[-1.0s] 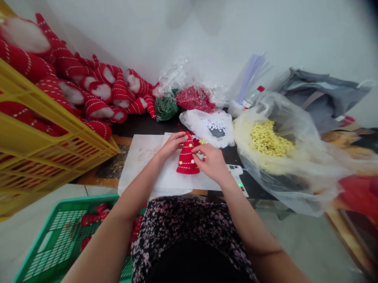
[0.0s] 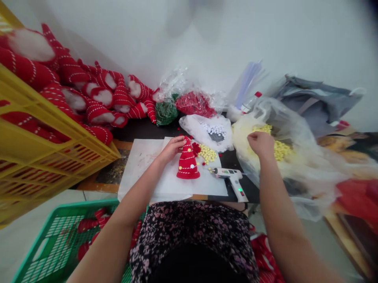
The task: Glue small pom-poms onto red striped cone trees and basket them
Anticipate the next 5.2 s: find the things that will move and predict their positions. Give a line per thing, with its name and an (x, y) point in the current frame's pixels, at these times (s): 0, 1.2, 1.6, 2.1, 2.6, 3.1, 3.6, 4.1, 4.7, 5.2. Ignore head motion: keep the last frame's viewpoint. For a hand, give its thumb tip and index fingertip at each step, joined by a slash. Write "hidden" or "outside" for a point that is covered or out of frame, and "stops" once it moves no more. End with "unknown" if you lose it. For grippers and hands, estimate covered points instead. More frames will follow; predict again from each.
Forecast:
red striped cone tree with pom-poms: (188, 161) (174, 153) (173, 153) (173, 153) (173, 154) (162, 148) (170, 153) (172, 154) (171, 152) (165, 150)
small green pom-pom: hidden hidden (182, 139) (183, 145) (179, 148) (168, 148) (176, 149) (178, 150) (176, 151) (174, 152)
small green pom-pom: hidden hidden hidden hidden hidden (177, 138) (177, 137) (174, 139) (175, 137) (164, 135)
left hand: (188, 143)/(189, 141) (177, 134)/(176, 133) (176, 134)/(176, 134) (176, 135)/(177, 134) (176, 135)/(176, 134) (158, 128)/(162, 128) (172, 133)/(174, 133) (175, 135)/(174, 134) (173, 131)/(175, 132) (163, 126)/(166, 126)
right hand: (247, 135)/(244, 138) (189, 140)/(185, 140) (186, 142)/(182, 142) (185, 145)/(182, 144) (182, 147)/(178, 148) (180, 139)/(177, 140) (179, 138)/(176, 138) (176, 139)/(173, 140) (178, 139)/(177, 137) (199, 143)/(195, 143)

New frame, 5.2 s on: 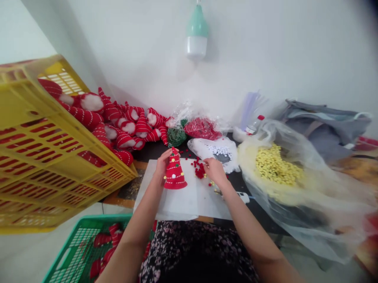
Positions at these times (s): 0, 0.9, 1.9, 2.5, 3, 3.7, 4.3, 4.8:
yellow plastic crate: (56, 153) (56, 153) (56, 153) (56, 153) (16, 155) outside outside outside
plain red striped cone tree: hidden hidden hidden hidden hidden (118, 146) (139, 140) (140, 162)
right hand: (205, 165)/(201, 165) (242, 190)/(240, 188) (256, 208)/(254, 207) (245, 202)/(244, 201) (158, 165)/(156, 168) (126, 158)/(123, 152) (145, 148)/(148, 146) (151, 159)/(151, 158)

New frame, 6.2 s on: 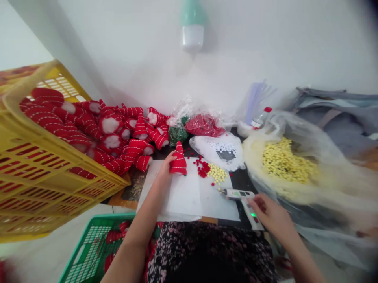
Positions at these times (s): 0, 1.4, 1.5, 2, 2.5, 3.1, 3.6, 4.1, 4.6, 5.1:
plain red striped cone tree: hidden (217, 186) (212, 185) (208, 184) (200, 183) (193, 190) (190, 197) (187, 200) (197, 183) (201, 178)
right hand: (248, 200)/(252, 204) (224, 184)/(213, 179) (220, 186)/(215, 175) (211, 190)/(213, 174) (200, 196)/(206, 175) (204, 187)/(199, 187) (205, 195)/(200, 193) (198, 205)/(193, 202) (192, 197)/(199, 174) (199, 189)/(205, 170)

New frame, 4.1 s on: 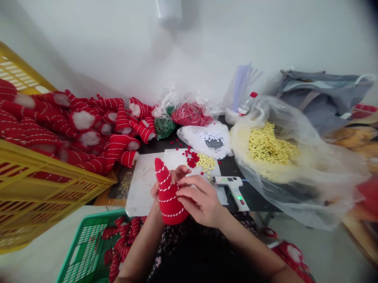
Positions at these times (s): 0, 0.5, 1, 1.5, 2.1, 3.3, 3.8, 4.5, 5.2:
plain red striped cone tree: (170, 196) (183, 176) (187, 170) (187, 176) (183, 175) (179, 163) stops
white hot glue gun: (234, 186) (234, 186) (234, 186) (234, 186) (234, 186) (232, 181) (203, 184) (200, 186) (206, 182)
left hand: (157, 183)/(172, 184) (172, 165)/(181, 165) (183, 176)/(180, 167) (185, 180)/(184, 176) (184, 159)/(184, 154) (174, 152)/(180, 147) stops
right hand: (182, 198)/(176, 196) (179, 190)/(185, 166) (186, 181)/(192, 162) (190, 184)/(190, 167) (195, 180)/(193, 170) (222, 190)/(228, 185) (198, 190)/(196, 189) (195, 192)/(193, 188) (199, 187)/(198, 185)

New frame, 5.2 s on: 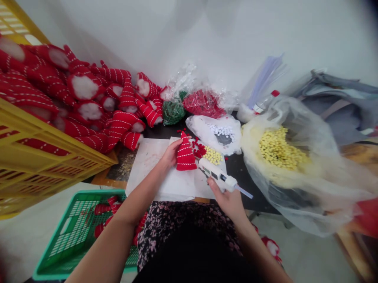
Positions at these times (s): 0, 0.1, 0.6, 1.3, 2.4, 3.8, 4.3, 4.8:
white hot glue gun: (219, 176) (216, 175) (210, 174) hidden (217, 173) (200, 182) (208, 175) (207, 176)
left hand: (184, 140)/(190, 137) (185, 141)/(191, 137) (187, 142)/(192, 137) (185, 142)/(191, 137) (185, 142)/(191, 137) (190, 144)/(192, 139) stops
right hand: (209, 180)/(207, 178) (207, 179)/(204, 177) (202, 178)/(200, 171) unknown

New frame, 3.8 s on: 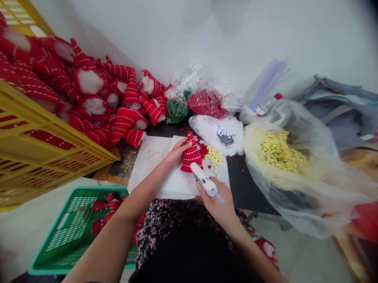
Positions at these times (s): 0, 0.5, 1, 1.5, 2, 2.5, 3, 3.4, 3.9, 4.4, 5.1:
white hot glue gun: (204, 180) (212, 173) (211, 174) (216, 175) (222, 168) (221, 168) (220, 167) (219, 167) (217, 166) (220, 167) (218, 161)
right hand: (200, 183)/(203, 187) (205, 177)/(205, 175) (203, 178)/(203, 177) (207, 179)/(208, 179) (213, 171)/(210, 180) (212, 172)/(211, 182) unknown

